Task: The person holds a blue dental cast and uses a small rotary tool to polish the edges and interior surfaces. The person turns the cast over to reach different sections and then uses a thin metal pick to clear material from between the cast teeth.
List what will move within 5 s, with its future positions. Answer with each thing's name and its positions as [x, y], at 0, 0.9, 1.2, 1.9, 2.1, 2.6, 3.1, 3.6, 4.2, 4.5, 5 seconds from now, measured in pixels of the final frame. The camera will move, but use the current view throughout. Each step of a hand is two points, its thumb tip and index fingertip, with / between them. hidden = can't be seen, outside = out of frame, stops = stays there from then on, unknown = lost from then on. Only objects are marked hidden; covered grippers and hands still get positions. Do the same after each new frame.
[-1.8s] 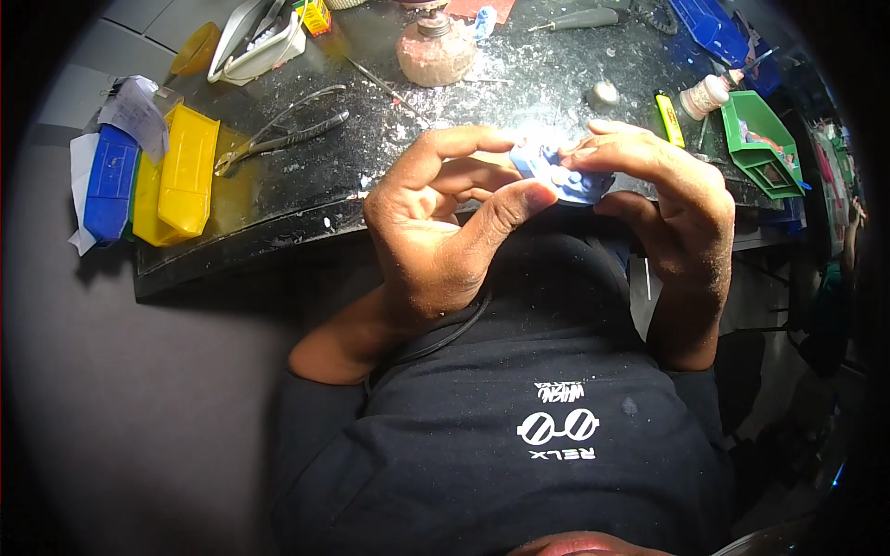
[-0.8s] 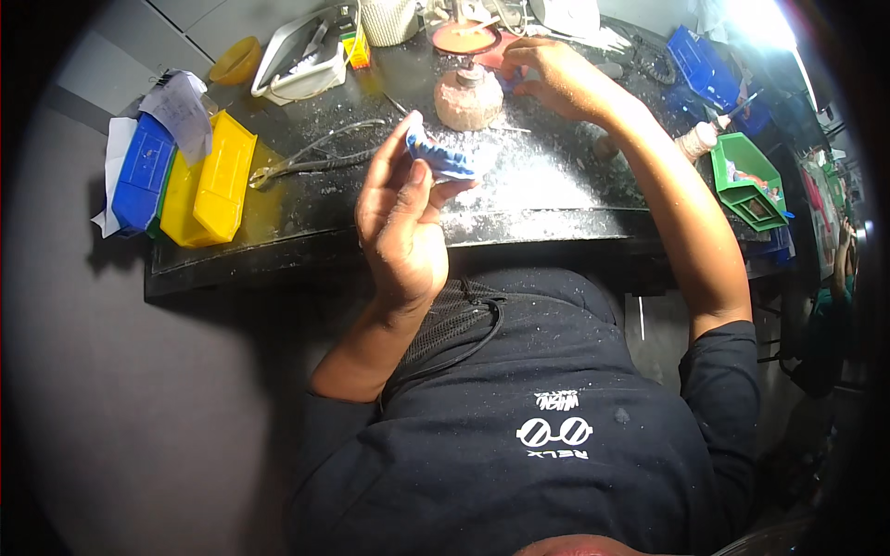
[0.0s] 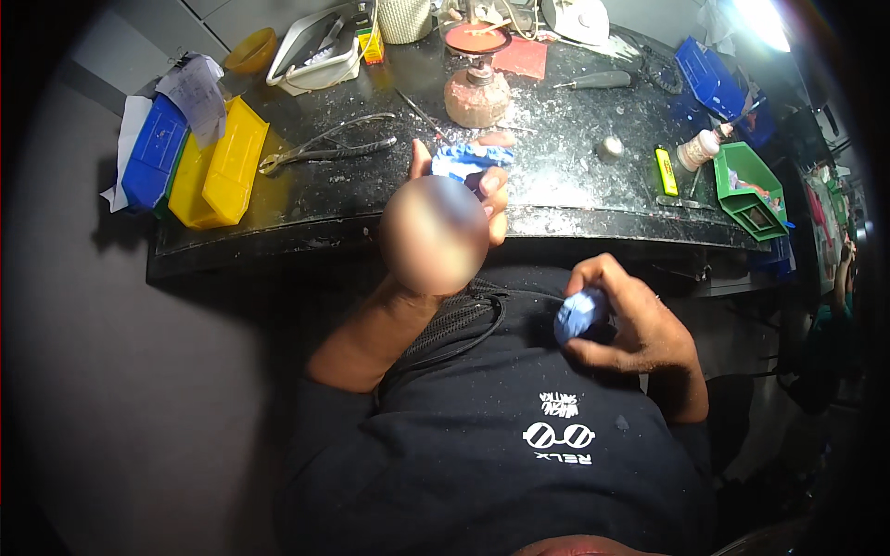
blue lower dental cast: [469, 160] [511, 188] [511, 186] [521, 208] [523, 207] [545, 187] [548, 188] [546, 190] [550, 200] [549, 203] [542, 210]
blue upper dental cast: [581, 316] [625, 198] [622, 203] [542, 206] [542, 205] [570, 182] [573, 184] [570, 186] [576, 195] [574, 198] [564, 197]
left hand: [413, 138]/[508, 140] [449, 140]/[550, 172] [450, 136]/[550, 168] [471, 155]/[550, 156] [479, 159]/[549, 158] [566, 231]/[528, 138] [575, 243]/[537, 148] [571, 240]/[537, 146] [580, 256]/[535, 152] [582, 265]/[534, 157] [584, 280]/[500, 161]
right hand: [574, 349]/[573, 291] [589, 225]/[616, 150] [592, 240]/[615, 157] [535, 250]/[542, 169] [535, 249]/[542, 170] [572, 230]/[584, 156] [584, 231]/[591, 161] [576, 234]/[587, 164] [580, 239]/[589, 174] [581, 244]/[589, 172] [546, 259]/[563, 161]

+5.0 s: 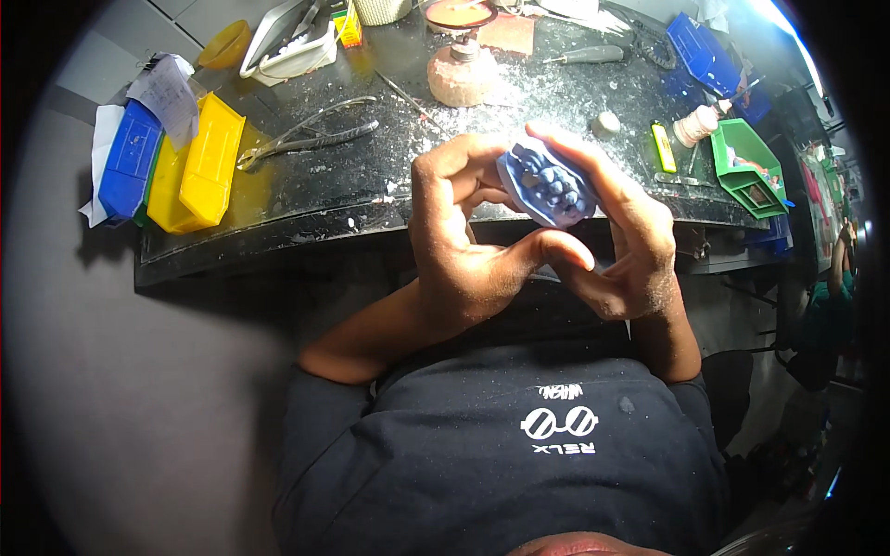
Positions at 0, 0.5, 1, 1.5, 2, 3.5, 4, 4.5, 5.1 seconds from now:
blue lower dental cast: [535, 192] [545, 199] [544, 199] [541, 204] [542, 199] [549, 202] [530, 191] [507, 181] [505, 189]
blue upper dental cast: [559, 177] [559, 176] [558, 175] [555, 180] [558, 173] [560, 180] [537, 166] [510, 153] [511, 158]
left hand: [583, 264]/[487, 140] [574, 256]/[510, 175] [576, 257]/[518, 178] [578, 271]/[509, 186] [571, 263]/[504, 182] [560, 244]/[529, 142] [549, 226]/[520, 135] [534, 200]/[506, 137] [529, 202]/[500, 140]
right hand: [542, 244]/[555, 137] [537, 242]/[554, 143] [538, 238]/[558, 140] [531, 259]/[563, 143] [541, 266]/[550, 137] [563, 245]/[556, 151] [551, 223]/[553, 120] [545, 198]/[547, 144] [549, 205]/[550, 164]

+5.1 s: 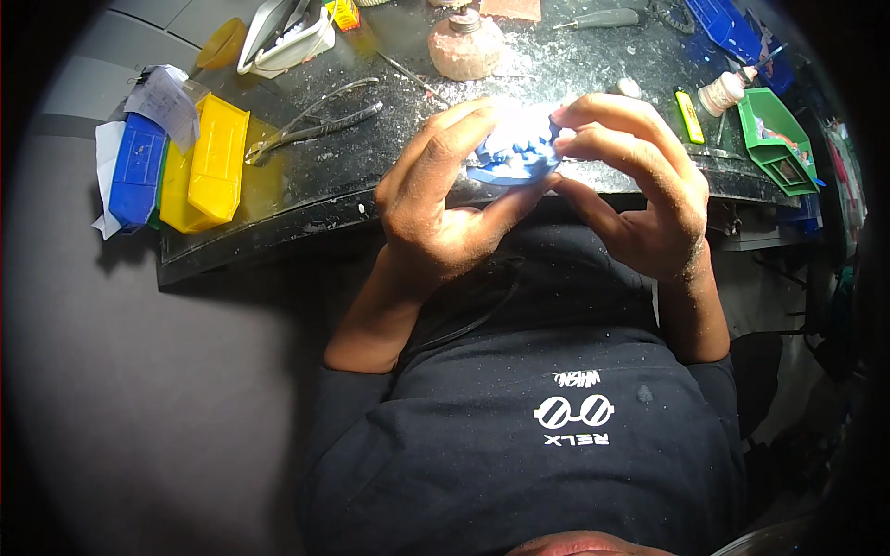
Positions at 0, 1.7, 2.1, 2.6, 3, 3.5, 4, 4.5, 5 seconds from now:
blue lower dental cast: [515, 165] [369, 44] [370, 49] [375, 56] [368, 59] [365, 62] [367, 60] [333, 48] [334, 49]
blue upper dental cast: [519, 132] [372, 18] [372, 19] [375, 23] [374, 23] [373, 24] [369, 24] [332, 19] [333, 19]
thin metal wax tool: [413, 78] [413, 78] [413, 78] [413, 78] [413, 78] [413, 78] [413, 78] [395, 60] [442, 66]
left hand: [543, 177]/[504, 113] [396, 46]/[348, 7] [402, 55]/[348, 9] [406, 64]/[345, 18] [405, 58]/[349, 16] [402, 60]/[349, 18] [399, 57]/[345, 19] [356, 38]/[304, 11] [366, 40]/[308, 13]
right hand: [565, 181]/[560, 137] [696, 149]/[698, 129] [687, 144]/[688, 124] [543, 132]/[513, 71] [468, 110]/[382, 55] [479, 102]/[389, 61] [483, 96]/[398, 60] [424, 90]/[432, 96] [464, 70]/[469, 63]

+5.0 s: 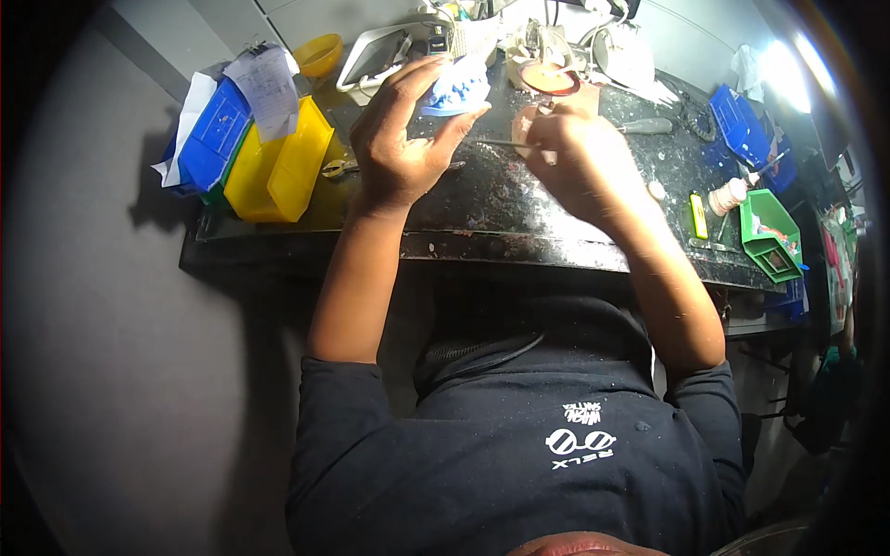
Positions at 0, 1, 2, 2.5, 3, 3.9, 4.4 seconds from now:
thin metal wax tool: [520, 145] [642, 84] [598, 94] stops
right hand: [538, 153]/[542, 148] [659, 78]/[643, 64] [615, 95]/[611, 86] stops

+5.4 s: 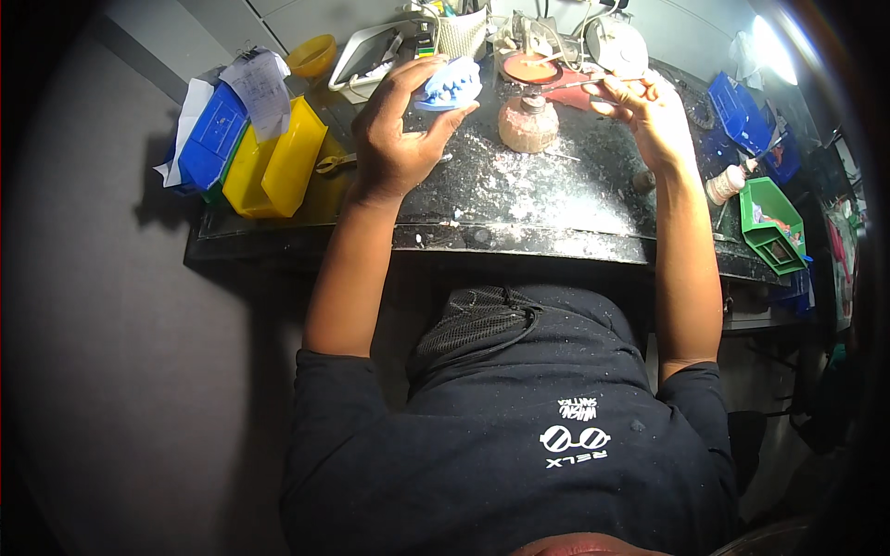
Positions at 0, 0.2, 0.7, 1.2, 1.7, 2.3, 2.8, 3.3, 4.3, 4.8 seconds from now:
blue lower dental cast: [448, 97] [447, 98] [447, 98] [448, 97] [445, 93] [443, 94] [445, 95] [448, 97] [452, 100] [469, 112]
blue upper dental cast: [453, 74] [453, 74] [454, 75] [455, 73] [445, 71] [444, 72] [448, 72] [451, 74] [456, 78] [470, 93]
thin metal wax tool: [591, 82] [591, 82] [591, 81] [588, 107] [587, 114] [588, 106] [588, 70] [591, 60] [587, 80] [540, 80]
right hand: [609, 81]/[602, 71] [609, 81]/[603, 69] [610, 80]/[604, 70] [602, 89]/[595, 88] [600, 93]/[594, 98] [597, 95]/[596, 94] [626, 63]/[623, 54] [622, 55]/[617, 47] [617, 75]/[608, 70] [580, 65]/[572, 60]

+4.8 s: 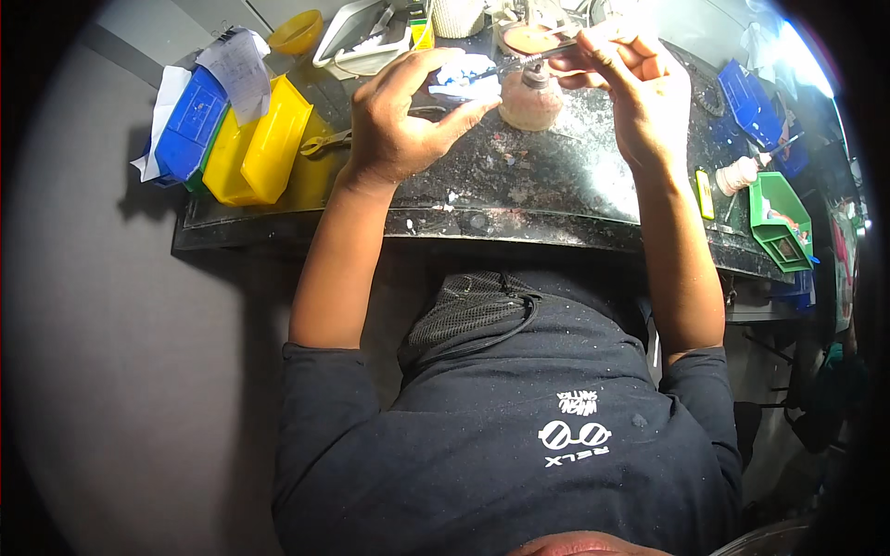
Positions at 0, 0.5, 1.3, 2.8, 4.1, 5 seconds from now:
blue lower dental cast: [466, 88] [465, 90] [469, 90] [470, 89] [476, 92] [515, 105]
blue upper dental cast: [467, 67] [467, 69] [470, 70] [472, 64] [484, 73] [514, 85]
thin metal wax tool: [545, 54] [540, 59] [547, 60] [584, 65] [615, 74] hidden
left hand: [485, 100]/[463, 57] [486, 104]/[463, 61] [488, 105]/[465, 65] [486, 99]/[469, 55] [470, 100]/[481, 63] [485, 114]/[496, 86]
right hand: [590, 41]/[581, 35] [580, 43]/[574, 40] [582, 45]/[578, 42] [625, 59]/[624, 50] [630, 57]/[621, 51] [520, 122]/[523, 69]

